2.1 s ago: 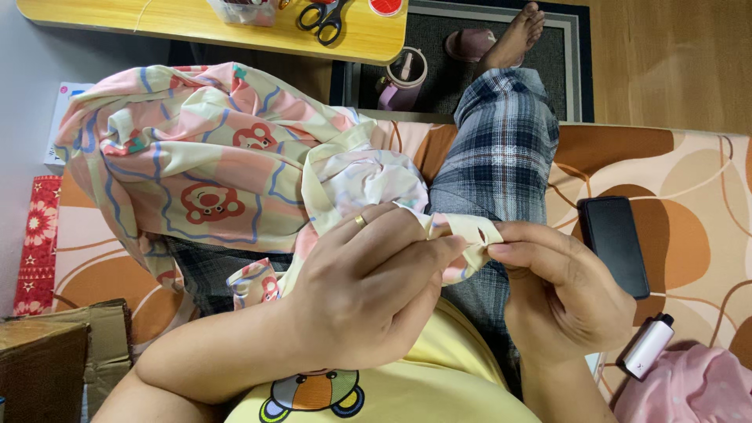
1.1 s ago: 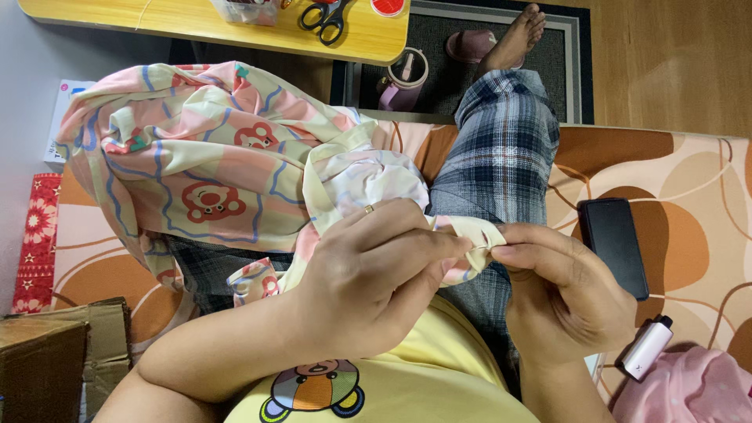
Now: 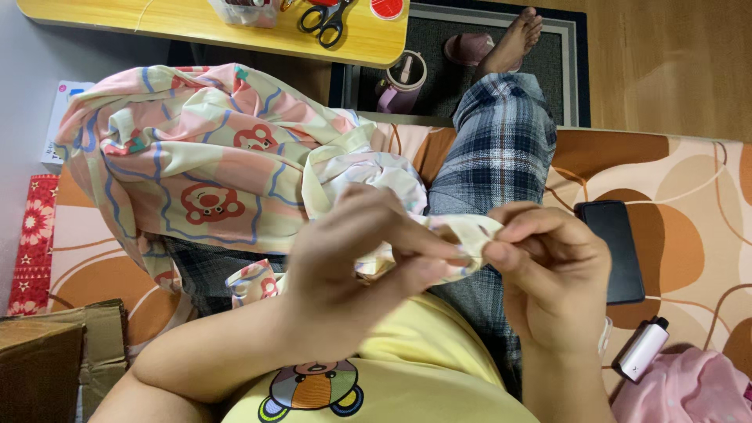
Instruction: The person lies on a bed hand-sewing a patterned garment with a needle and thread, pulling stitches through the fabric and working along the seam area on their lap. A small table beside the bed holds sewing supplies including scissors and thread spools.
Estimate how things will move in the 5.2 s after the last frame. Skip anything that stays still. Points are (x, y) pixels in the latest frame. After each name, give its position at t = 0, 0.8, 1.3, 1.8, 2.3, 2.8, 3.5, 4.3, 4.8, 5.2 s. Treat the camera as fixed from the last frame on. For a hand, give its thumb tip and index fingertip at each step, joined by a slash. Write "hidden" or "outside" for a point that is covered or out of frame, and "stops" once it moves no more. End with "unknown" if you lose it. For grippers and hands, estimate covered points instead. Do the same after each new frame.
left hand: (430, 275)/(435, 262) (390, 232)/(395, 228) (409, 258)/(418, 234) (407, 253)/(415, 232) (412, 252)/(419, 228) (412, 250)/(417, 228) (412, 252)/(415, 229) (409, 245)/(409, 234) (401, 233)/(405, 229) (404, 240)/(409, 234)
right hand: (494, 249)/(506, 237) (476, 231)/(482, 204) (459, 233)/(469, 208) stops

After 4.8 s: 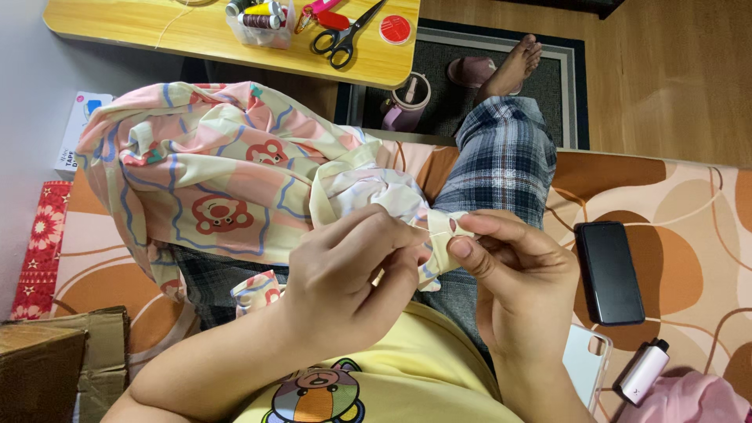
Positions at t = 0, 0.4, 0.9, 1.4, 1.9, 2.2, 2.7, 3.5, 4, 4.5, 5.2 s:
sewing needle with thread: (438, 234) (439, 237) (439, 237) (439, 240) (438, 239) (438, 240) (437, 242) (436, 248) (439, 250) (435, 245) (443, 250)
left hand: (407, 249)/(411, 245) (409, 255)/(415, 249) (414, 263)/(415, 253) (413, 259)/(412, 251) (410, 242)/(414, 241) (412, 244)/(416, 243) (407, 244)/(415, 242) (403, 238)/(413, 237) (414, 244)/(423, 238) (417, 238)/(421, 241) (385, 229)/(384, 230)
right hand: (461, 247)/(472, 221) (460, 249)/(474, 223) (459, 249)/(473, 224) (460, 252)/(472, 227) (459, 254)/(471, 228) (459, 255)/(471, 230) (459, 258)/(468, 232) (463, 256)/(464, 233) (459, 260)/(461, 237) (464, 255)/(467, 235) (476, 259)/(482, 237)

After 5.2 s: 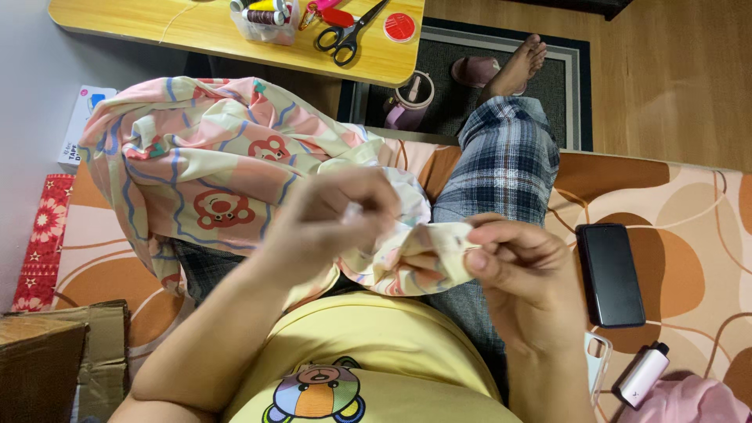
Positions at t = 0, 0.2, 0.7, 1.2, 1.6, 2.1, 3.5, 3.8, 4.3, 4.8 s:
pink and cream bear-print garment: (275, 186) (318, 187) (274, 186) stops
sewing needle with thread: (444, 248) (446, 250) (453, 254) (455, 251) hidden hidden (399, 243) (406, 248) stops
left hand: (386, 227)/(385, 228) (290, 161)/(300, 173) (435, 262)/(433, 256) (436, 262)/(435, 247) (416, 255)/(413, 247) (107, 107)/(145, 115) (376, 266)/(383, 239) (381, 271)/(388, 245) (382, 272)/(390, 252) (385, 272)/(389, 254)
right hand: (477, 258)/(484, 236) (496, 254)/(505, 229) (489, 259)/(501, 234) (484, 258)/(498, 232) (484, 260)/(498, 232) (448, 262)/(442, 231) (420, 249)/(427, 207) (423, 259)/(436, 205) (426, 265)/(435, 212) (420, 268)/(432, 212)

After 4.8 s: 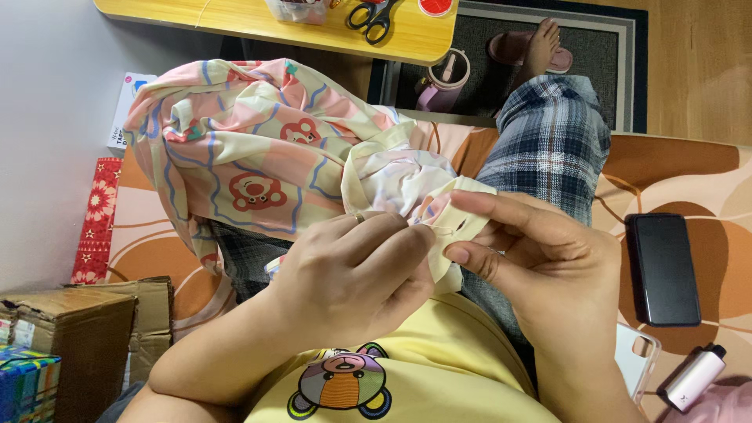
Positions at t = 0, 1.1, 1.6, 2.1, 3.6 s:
sewing needle with thread: (443, 237) (453, 242) (461, 248) (466, 252) (449, 221)
left hand: (417, 259)/(422, 240) (419, 237)/(430, 240) (427, 246)/(440, 251) (429, 250)/(443, 254) (433, 226)/(428, 220)
right hand: (453, 256)/(467, 198) (463, 262)/(471, 207) (499, 260)/(479, 215) (487, 260)/(481, 211) (486, 248)/(498, 195)

